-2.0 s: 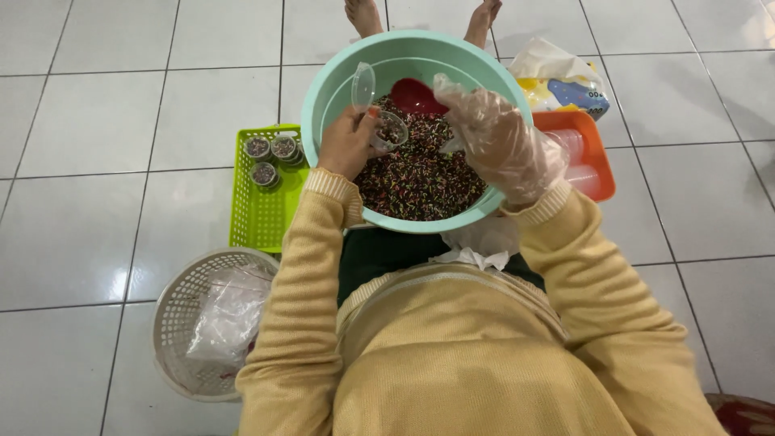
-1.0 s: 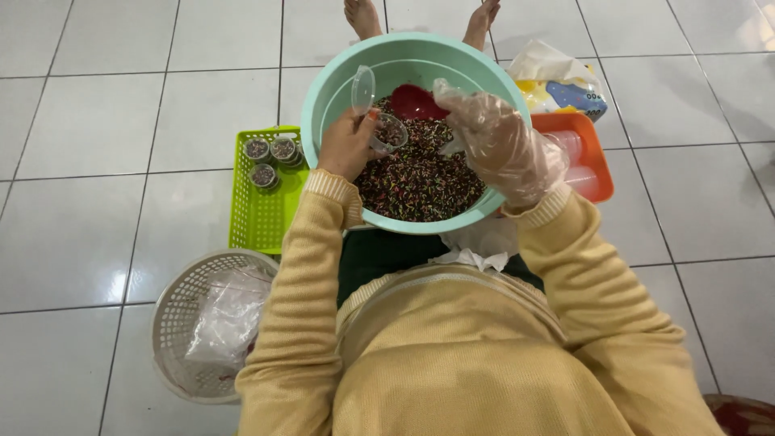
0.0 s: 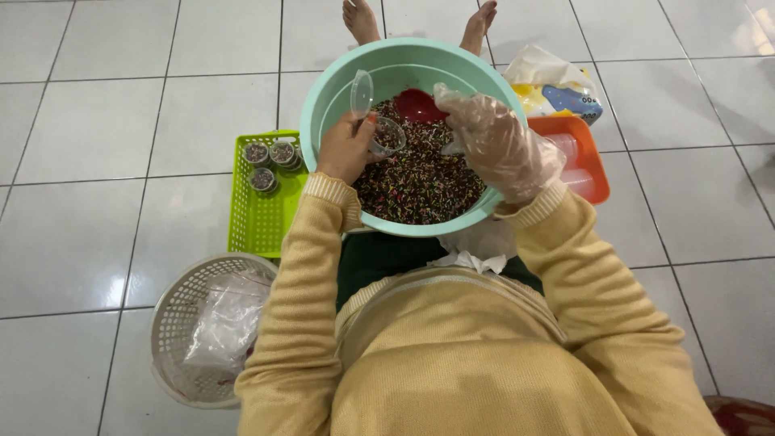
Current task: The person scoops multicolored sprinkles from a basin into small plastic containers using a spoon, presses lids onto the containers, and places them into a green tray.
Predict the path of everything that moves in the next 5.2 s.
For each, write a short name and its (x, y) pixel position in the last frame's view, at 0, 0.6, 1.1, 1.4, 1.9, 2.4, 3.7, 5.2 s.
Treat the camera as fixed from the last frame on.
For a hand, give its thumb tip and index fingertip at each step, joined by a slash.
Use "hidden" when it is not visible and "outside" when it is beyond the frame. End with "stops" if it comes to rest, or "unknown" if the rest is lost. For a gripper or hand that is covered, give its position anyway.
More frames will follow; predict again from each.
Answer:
red plastic spoon: (420, 107) (437, 108) (429, 123) (433, 117) (431, 113) (431, 116) (429, 131) (411, 110)
right hand: (454, 109)/(443, 108) (457, 115)/(444, 109) (462, 125)/(450, 125) (458, 107)/(442, 108) (463, 115)/(451, 120) (460, 119)/(445, 114) (445, 129)/(440, 127) (452, 113)/(447, 107)

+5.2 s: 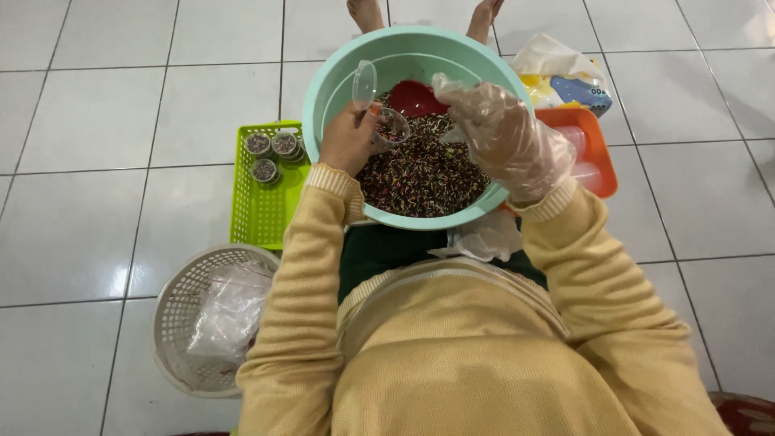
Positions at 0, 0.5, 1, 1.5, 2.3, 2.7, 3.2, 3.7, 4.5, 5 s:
red plastic spoon: (417, 99) (432, 125) (422, 100) (433, 123) (420, 105) (434, 108) (434, 116) (425, 91) (420, 101) (434, 121)
right hand: (459, 103)/(453, 97) (457, 99)/(458, 85) (488, 93)/(480, 96) (457, 115)/(444, 118) (448, 103)/(435, 112) (458, 116)/(452, 94) (466, 111)/(453, 116) (473, 96)/(463, 76) (455, 100)/(438, 97) (488, 148)/(467, 107)

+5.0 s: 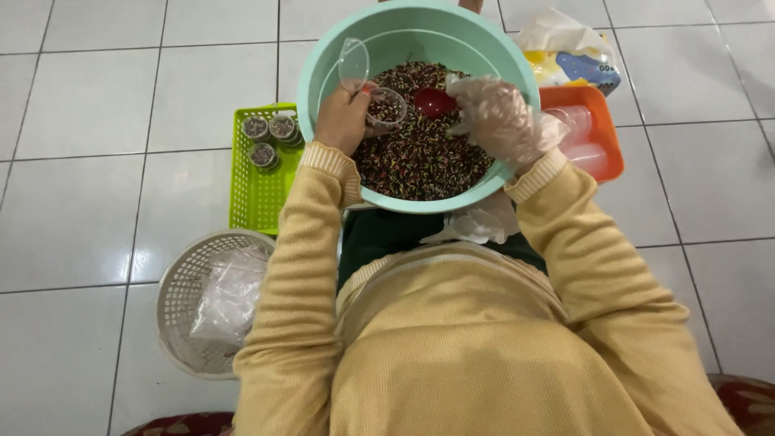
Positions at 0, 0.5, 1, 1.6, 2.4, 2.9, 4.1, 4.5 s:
red plastic spoon: (435, 102) (416, 83) (431, 102) (418, 77) (437, 94) (419, 74) (428, 75) (435, 102)
right hand: (492, 129)/(470, 86) (465, 84)/(450, 71) (458, 98)/(448, 93) (460, 84)/(448, 67) (471, 80)/(454, 83) (466, 63)/(455, 75) (463, 72)/(461, 61) (467, 94)/(460, 99)

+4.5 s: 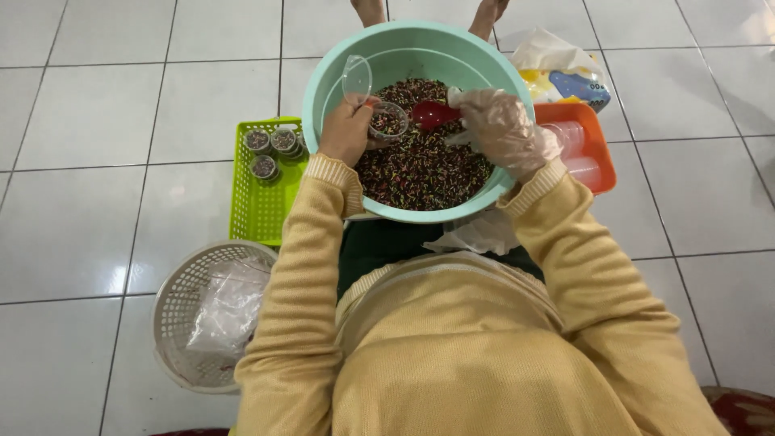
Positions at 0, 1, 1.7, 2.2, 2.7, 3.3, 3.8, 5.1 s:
red plastic spoon: (435, 115) (434, 116) (421, 91) (437, 120) (417, 94) (432, 119) (445, 94) (438, 107)
small clear plastic cup with hinged lid: (386, 121) (388, 120) (387, 122) (387, 122) (389, 123) (386, 112) (397, 97) (390, 109)
left hand: (369, 106)/(382, 105) (371, 107)/(382, 105) (372, 105)/(382, 106) (370, 107)/(381, 108) (374, 107)/(384, 107) (368, 99)/(377, 91) (378, 83)/(387, 81) (374, 97)/(381, 94)
right hand: (465, 107)/(458, 112) (460, 97)/(451, 102) (465, 85)/(452, 81) (490, 132)/(469, 101) (456, 85)/(439, 94) (449, 110)/(443, 107) (518, 97)/(491, 90) (492, 107)/(476, 99)

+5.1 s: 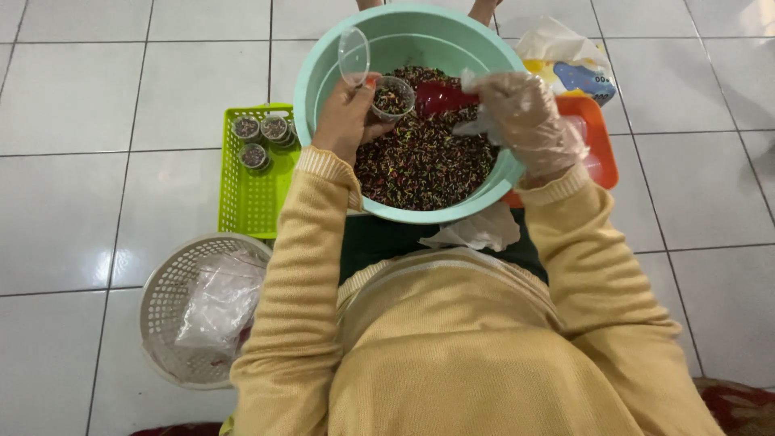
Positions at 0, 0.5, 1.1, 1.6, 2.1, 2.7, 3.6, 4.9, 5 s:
red plastic spoon: (442, 98) (442, 70) (443, 87) (440, 86) (434, 109) (436, 76) (418, 68) (415, 66) (426, 59)
right hand: (499, 100)/(482, 91) (481, 69)/(471, 70) (483, 91)/(478, 96) (470, 90)/(460, 85) (470, 148)/(459, 110) (475, 71)/(461, 75) (470, 63)/(456, 58) (465, 64)/(454, 59) (474, 57)/(461, 55)

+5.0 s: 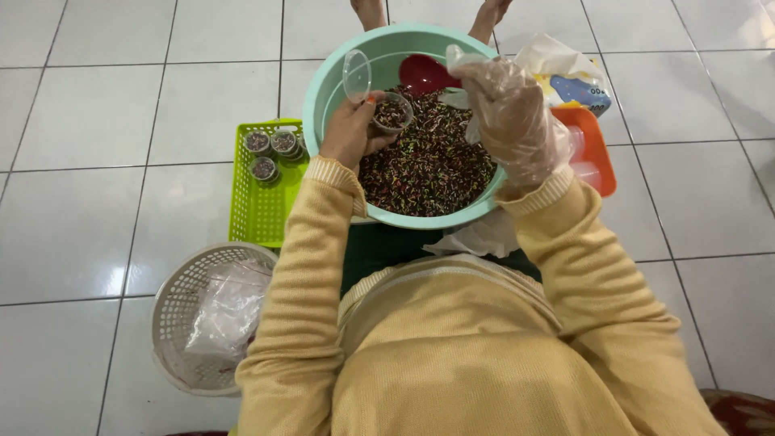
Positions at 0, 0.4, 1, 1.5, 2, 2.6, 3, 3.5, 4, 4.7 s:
red plastic spoon: (426, 74) (431, 116) (426, 88) (433, 122) (445, 92) (439, 119) (442, 113) (435, 80) (433, 122) (420, 96)
right hand: (472, 71)/(459, 69) (448, 103)/(439, 102) (480, 78)/(468, 69) (457, 109)/(448, 112) (487, 90)/(474, 88) (465, 94)/(452, 102) (486, 106)/(466, 94) (480, 73)/(465, 78) (473, 112)/(455, 105) (458, 85)/(455, 94)

